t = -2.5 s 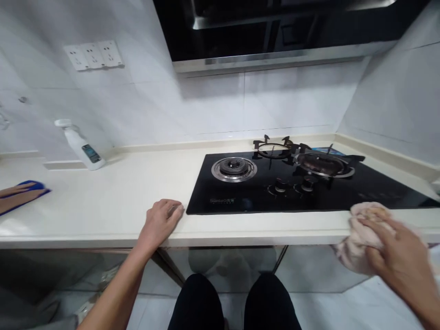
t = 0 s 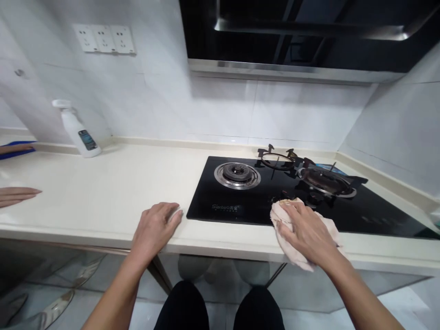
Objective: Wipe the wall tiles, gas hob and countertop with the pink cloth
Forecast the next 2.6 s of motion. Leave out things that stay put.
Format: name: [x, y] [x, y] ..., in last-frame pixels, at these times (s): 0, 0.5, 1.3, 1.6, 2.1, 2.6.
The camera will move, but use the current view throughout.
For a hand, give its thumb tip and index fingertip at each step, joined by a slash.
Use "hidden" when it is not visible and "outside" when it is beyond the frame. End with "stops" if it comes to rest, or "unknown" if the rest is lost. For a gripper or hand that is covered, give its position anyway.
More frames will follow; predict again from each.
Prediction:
pink cloth: [301, 232] [264, 221] [206, 224] [227, 230] [219, 228] [212, 226]
left hand: [180, 211]/[179, 209] [180, 214]/[181, 209] [170, 206]/[173, 200] [174, 209]/[177, 206] [179, 212]/[179, 207] [179, 211]/[180, 208]
right hand: [280, 220]/[278, 207] [244, 209]/[242, 198] [182, 234]/[172, 218] [205, 231]/[198, 216] unknown

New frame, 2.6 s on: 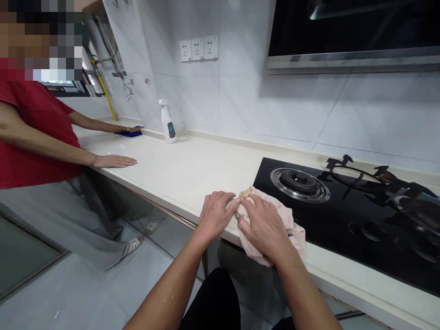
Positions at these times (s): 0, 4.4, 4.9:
pink cloth: [269, 225] [285, 236] [286, 241]
right hand: [245, 216]/[243, 203] [267, 237]/[261, 220] [265, 237]/[260, 219]

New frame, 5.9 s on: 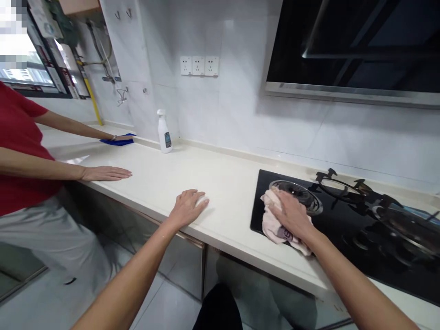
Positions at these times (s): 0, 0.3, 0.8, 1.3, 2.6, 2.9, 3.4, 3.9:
pink cloth: [283, 221] [272, 211] [237, 221] [295, 226] [325, 240] [337, 262] [348, 274] [361, 289]
right hand: [272, 206]/[273, 193] [257, 197]/[260, 189] [222, 221]/[217, 206] [287, 213]/[282, 200] [314, 226]/[307, 210] [328, 249]/[321, 231] unknown

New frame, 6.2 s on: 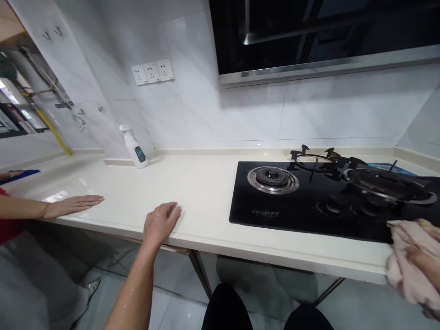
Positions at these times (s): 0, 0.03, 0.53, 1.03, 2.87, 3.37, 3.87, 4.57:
pink cloth: hidden hidden [258, 244] [213, 238] hidden hidden hidden [267, 218]
left hand: [177, 208]/[177, 205] [177, 208]/[177, 205] [178, 210]/[179, 205] [185, 214]/[186, 208] [223, 220]/[222, 210] [223, 219]/[224, 210] [224, 219]/[224, 211] [219, 213]/[221, 207]

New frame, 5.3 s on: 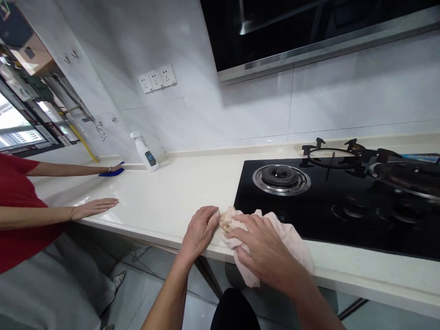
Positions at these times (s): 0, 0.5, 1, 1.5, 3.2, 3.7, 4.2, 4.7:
pink cloth: [261, 244] [302, 250] [345, 257] [246, 235] hidden [273, 247] [268, 222] [253, 194]
left hand: [217, 214]/[220, 210] [221, 220]/[221, 212] [221, 221]/[221, 212] [209, 211]/[217, 212] [220, 219]/[221, 214] [222, 222]/[222, 215] [224, 224]/[224, 217] [225, 224]/[224, 217]

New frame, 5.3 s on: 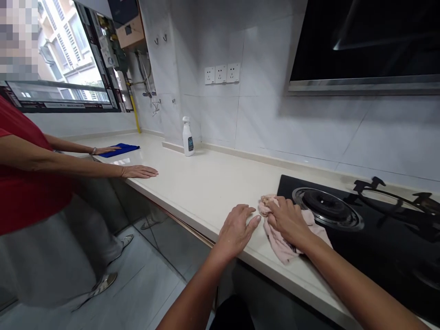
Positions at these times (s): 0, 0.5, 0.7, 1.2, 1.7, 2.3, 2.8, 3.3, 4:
pink cloth: [289, 229] [296, 255] [288, 226] [269, 194] [266, 193] [259, 230] [256, 224] [238, 192] [228, 198]
left hand: [259, 218]/[258, 212] [261, 223]/[259, 217] [263, 226]/[261, 217] [269, 234]/[265, 221] [265, 230]/[260, 215] [253, 225]/[252, 210] [222, 206]/[220, 201] [221, 204]/[220, 197] [211, 194]/[213, 189]
right hand: [273, 214]/[268, 206] [281, 232]/[268, 220] [278, 207]/[272, 198] [260, 183]/[260, 179] [256, 185]/[258, 180] [241, 217]/[237, 208] [243, 208]/[238, 199] [230, 182]/[230, 176] [216, 193]/[216, 185]

